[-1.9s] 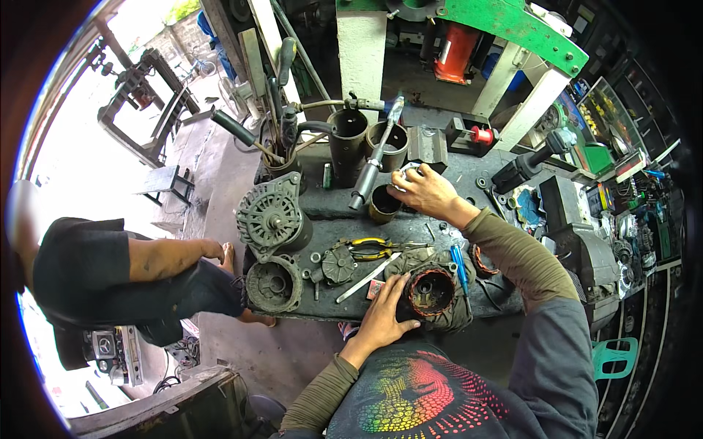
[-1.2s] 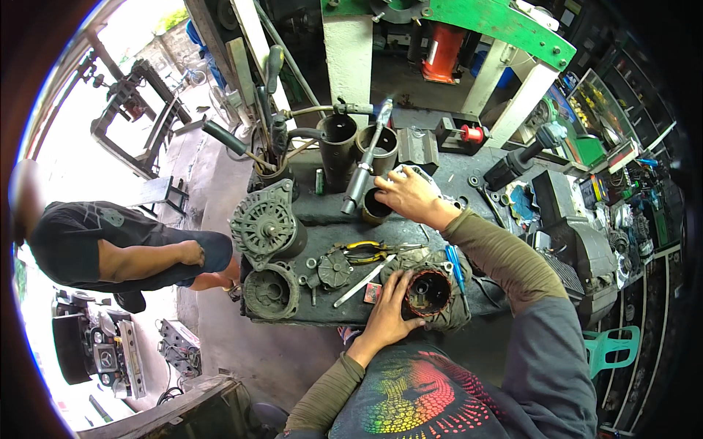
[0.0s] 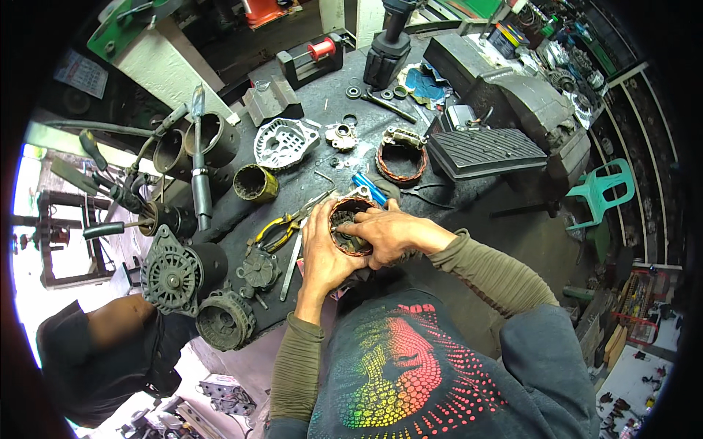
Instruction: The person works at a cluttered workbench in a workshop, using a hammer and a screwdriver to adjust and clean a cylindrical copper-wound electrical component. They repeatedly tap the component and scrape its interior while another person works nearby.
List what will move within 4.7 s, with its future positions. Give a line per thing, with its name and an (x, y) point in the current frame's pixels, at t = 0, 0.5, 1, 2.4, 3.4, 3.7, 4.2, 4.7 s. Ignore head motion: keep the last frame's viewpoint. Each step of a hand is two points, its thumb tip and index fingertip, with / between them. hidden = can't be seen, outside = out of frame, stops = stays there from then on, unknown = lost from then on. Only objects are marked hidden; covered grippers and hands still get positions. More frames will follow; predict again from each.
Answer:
alternator housing with copper-wound stator: (355, 226) (353, 228) (350, 226) (363, 211) (365, 217) (370, 218) stops
left hand: (368, 256)/(333, 200) (367, 260)/(330, 201) (364, 258)/(329, 200) (373, 246)/(327, 193) (376, 248)/(334, 191) (382, 248)/(341, 192) (385, 244)/(348, 190) (384, 245)/(348, 191)
right hand: (376, 267)/(341, 230) (372, 267)/(335, 228) (372, 265)/(336, 226) (270, 166)/(263, 165) (406, 248)/(374, 209) (399, 250)/(365, 211) (407, 245)/(366, 212) (404, 244)/(364, 212)

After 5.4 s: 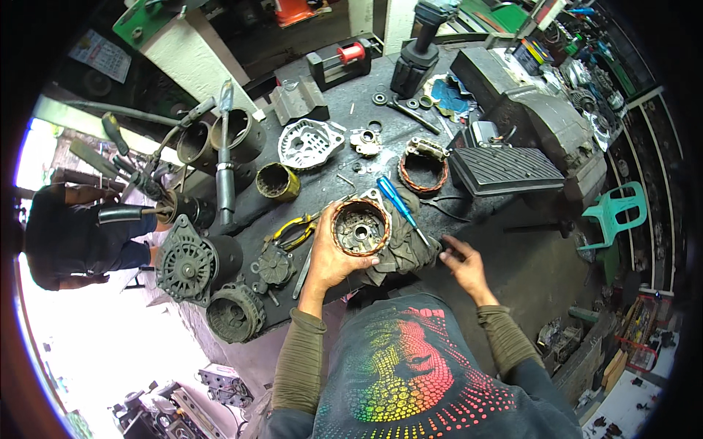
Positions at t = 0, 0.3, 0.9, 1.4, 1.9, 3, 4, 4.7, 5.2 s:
alternator housing with copper-wound stator: (360, 227) (368, 242) stops
large soldering iron with dark handle: (225, 159) (225, 159) (225, 159) (225, 159) (225, 159) (225, 159) (218, 159) (297, 109) (278, 189)
left hand: (379, 263)/(344, 206) (381, 272)/(345, 221) (368, 276)/(325, 236) (154, 132)/(153, 133) (161, 148)/(160, 148) (316, 245)/(306, 228) (324, 240)/(290, 223) (318, 323)/(301, 312) (319, 308)/(306, 294)
right hand: (440, 255)/(441, 236) (429, 249)/(433, 242) (440, 244)/(447, 239) (434, 248)/(437, 242) (432, 252)/(435, 246) (440, 252)/(445, 248) (225, 174)/(235, 182) (330, 132)/(340, 127) (325, 172)/(328, 167)

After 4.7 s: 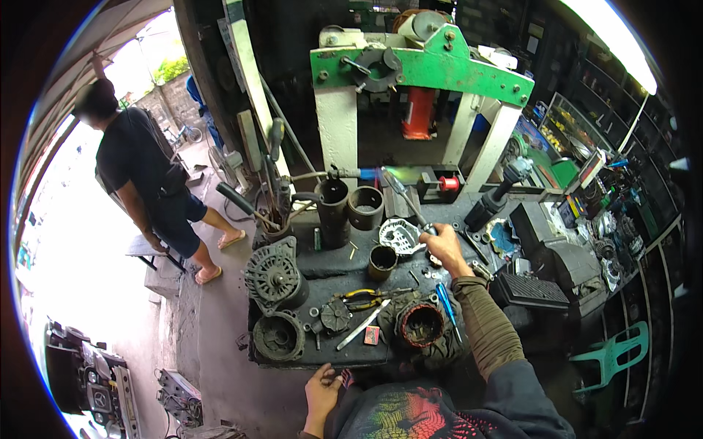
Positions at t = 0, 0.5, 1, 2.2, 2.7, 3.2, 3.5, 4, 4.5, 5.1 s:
large soldering iron with dark handle: (415, 211) (398, 256) (397, 258) (368, 216) (368, 224) stops
left hand: (340, 379)/(328, 365) (350, 366)/(342, 352) (339, 382)/(333, 372) (363, 359)/(361, 348) unknown
right hand: (422, 236)/(427, 236) (414, 261)/(417, 259) (414, 260)/(415, 254) (358, 228)/(362, 238) (393, 236)/(390, 239) (434, 283)/(435, 276) (417, 346)/(425, 338) (383, 353)/(393, 328) (395, 327)/(401, 316) (414, 350)/(417, 341)

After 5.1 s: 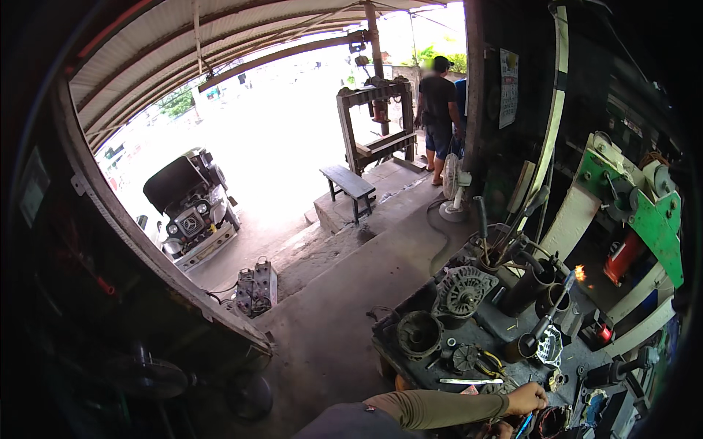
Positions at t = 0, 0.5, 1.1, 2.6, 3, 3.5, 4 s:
left hand: (543, 408)/(540, 410) outside outside (422, 408)/(427, 405) (446, 414)/(451, 409) (460, 385)/(459, 379) (459, 384)/(456, 376)
right hand: (486, 427)/(495, 422) (451, 432)/(455, 418) (457, 427)/(462, 414) outside outside outside outside

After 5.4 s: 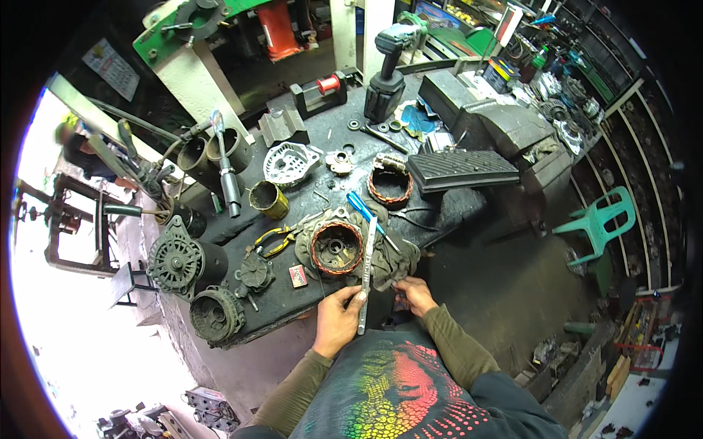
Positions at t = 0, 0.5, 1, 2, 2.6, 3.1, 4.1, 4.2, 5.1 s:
long flat silver metal strip: (366, 275) (398, 258) (386, 255) (353, 280) (317, 285) (270, 302) (290, 272) (291, 267) (295, 243)
dirty olive-grey rag: (391, 260) (390, 257) (379, 263) (392, 243) (399, 246) (410, 243) stops
left hand: (363, 295)/(365, 290) (386, 286)/(384, 282) (378, 288)/(372, 287) (354, 293)/(359, 299) (330, 306)/(330, 309) (277, 321)/(288, 327) (295, 293)/(302, 300) (297, 291)/(304, 297) (315, 266)/(314, 266)
right hand: (395, 284)/(395, 287) (396, 276)/(392, 273) (383, 249)/(378, 256) (409, 226)/(411, 230) (422, 269)/(421, 257) (454, 375)/(448, 369) (421, 408)/(418, 403) (425, 402)/(422, 398) (355, 247)/(362, 236)

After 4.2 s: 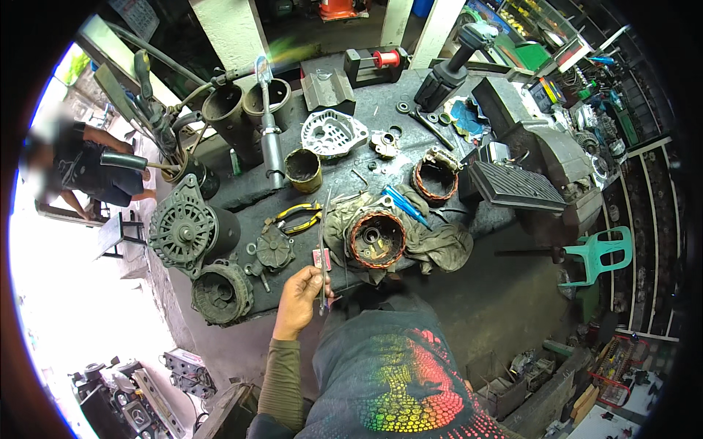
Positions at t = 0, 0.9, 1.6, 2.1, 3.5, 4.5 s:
alternator housing with copper-wound stator: (376, 239) (377, 239) (376, 240) (384, 229) (396, 220) (402, 227)
long flat silver metal strip: (323, 252) (326, 224) (336, 207) (350, 186) (349, 179) (364, 183)
left hand: (322, 277)/(328, 285) (342, 252)/(340, 251) (337, 234)/(335, 233) (337, 213)/(333, 209) (338, 200)/(339, 198) (338, 209)/(338, 207)
right hand: (429, 402)/(426, 398) (389, 238)/(393, 226) (389, 243)/(395, 249) (394, 234)/(392, 247) (432, 245)/(427, 252) (370, 178)/(366, 169)

